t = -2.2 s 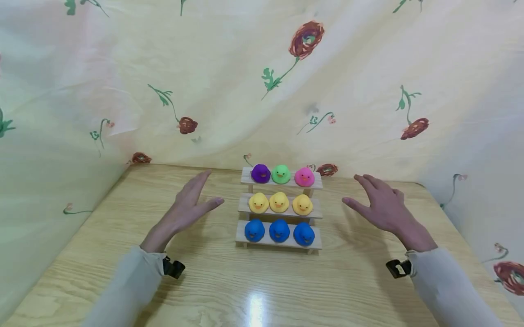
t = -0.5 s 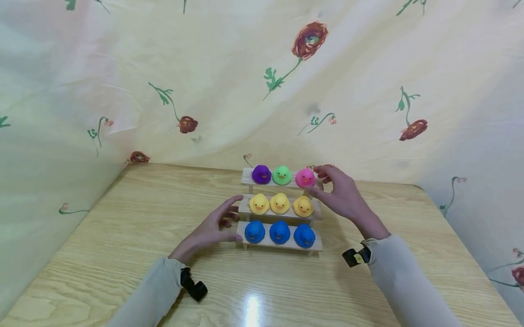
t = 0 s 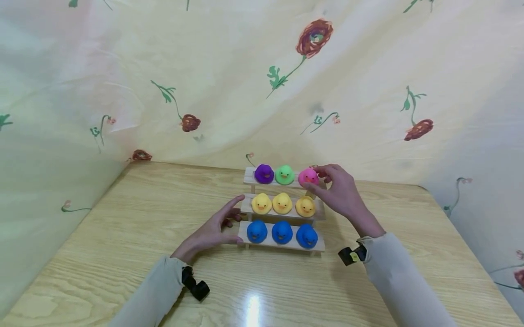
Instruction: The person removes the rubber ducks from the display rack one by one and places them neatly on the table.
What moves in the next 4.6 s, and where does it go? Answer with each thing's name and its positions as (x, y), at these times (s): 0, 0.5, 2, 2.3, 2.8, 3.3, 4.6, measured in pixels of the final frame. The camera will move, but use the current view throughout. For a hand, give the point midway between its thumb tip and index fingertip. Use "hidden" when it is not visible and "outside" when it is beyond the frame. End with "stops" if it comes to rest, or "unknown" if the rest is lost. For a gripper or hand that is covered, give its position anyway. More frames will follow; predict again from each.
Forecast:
pink rubber duck: (309, 178) (311, 178) (337, 197) (335, 203) (335, 207) (335, 207) (334, 211)
right hand: (317, 178) (320, 179) (347, 199) (345, 203) (345, 209) (345, 209) (330, 173)

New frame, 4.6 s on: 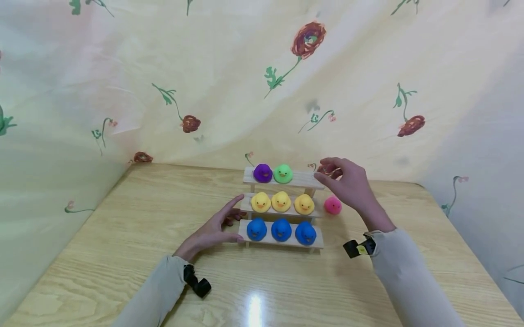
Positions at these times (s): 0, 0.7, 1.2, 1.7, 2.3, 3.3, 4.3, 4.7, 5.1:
green rubber duck: (283, 174) (283, 174) (283, 173) (287, 172) (313, 166) (352, 182) (352, 200) (351, 204) (351, 204)
right hand: (327, 169) (301, 168) (290, 171) (295, 170) (321, 164) (362, 180) (362, 198) (360, 203) (360, 205)

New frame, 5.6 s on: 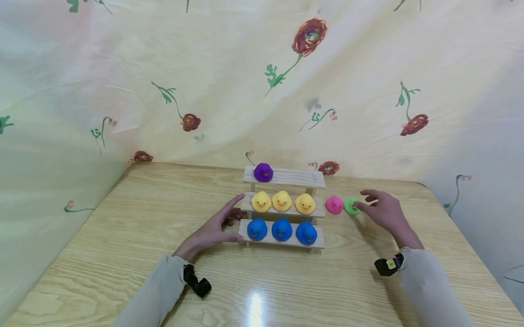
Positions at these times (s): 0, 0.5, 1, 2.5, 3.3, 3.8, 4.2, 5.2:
purple rubber duck: (263, 173) (263, 173) (263, 173) (263, 173) (263, 172) (277, 167) (297, 166) (341, 173)
right hand: (366, 198) (362, 186) (349, 173) (282, 170) (272, 172) (287, 167) (307, 166) (352, 173)

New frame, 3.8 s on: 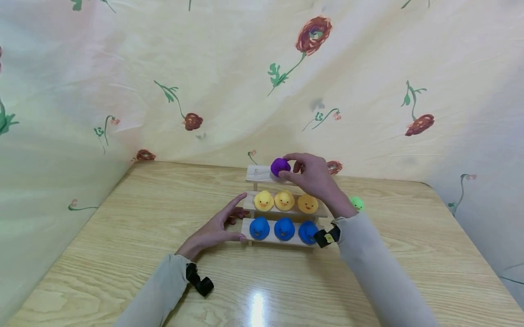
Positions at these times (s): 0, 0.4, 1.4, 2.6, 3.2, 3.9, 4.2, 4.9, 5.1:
purple rubber duck: (280, 167) (300, 166) (344, 174) (374, 199) (375, 207) (375, 214) stops
right hand: (290, 167) (310, 166) (356, 174) (385, 199) (386, 206) (390, 208) (391, 201) (376, 183) (367, 183)

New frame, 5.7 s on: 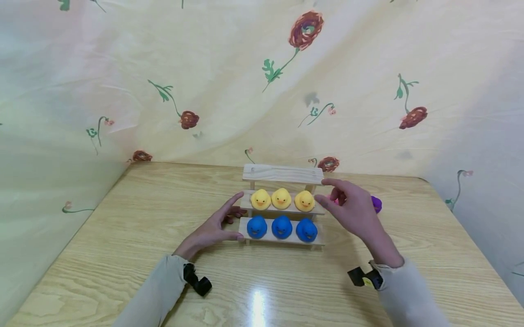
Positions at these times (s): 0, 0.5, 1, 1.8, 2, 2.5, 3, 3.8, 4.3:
yellow rubber duck: (305, 201) (305, 201) (305, 200) (319, 192) (325, 191) (342, 192) (345, 201) (340, 213) (338, 217)
right hand: (327, 191) (312, 199) (314, 202) (330, 193) (336, 192) (353, 194) (356, 202) (351, 214) (349, 218)

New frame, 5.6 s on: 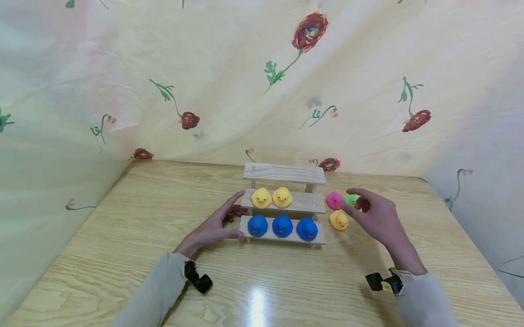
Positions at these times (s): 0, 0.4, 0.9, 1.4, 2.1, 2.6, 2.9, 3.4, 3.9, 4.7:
yellow rubber duck: (282, 197) (282, 197) (282, 197) (282, 197) (282, 198) (293, 197) (302, 196) (329, 198) (354, 206) (360, 220)
right hand: (352, 199) (336, 192) (316, 191) (297, 194) (290, 198) (301, 197) (311, 197) (340, 201) (365, 210) (371, 221)

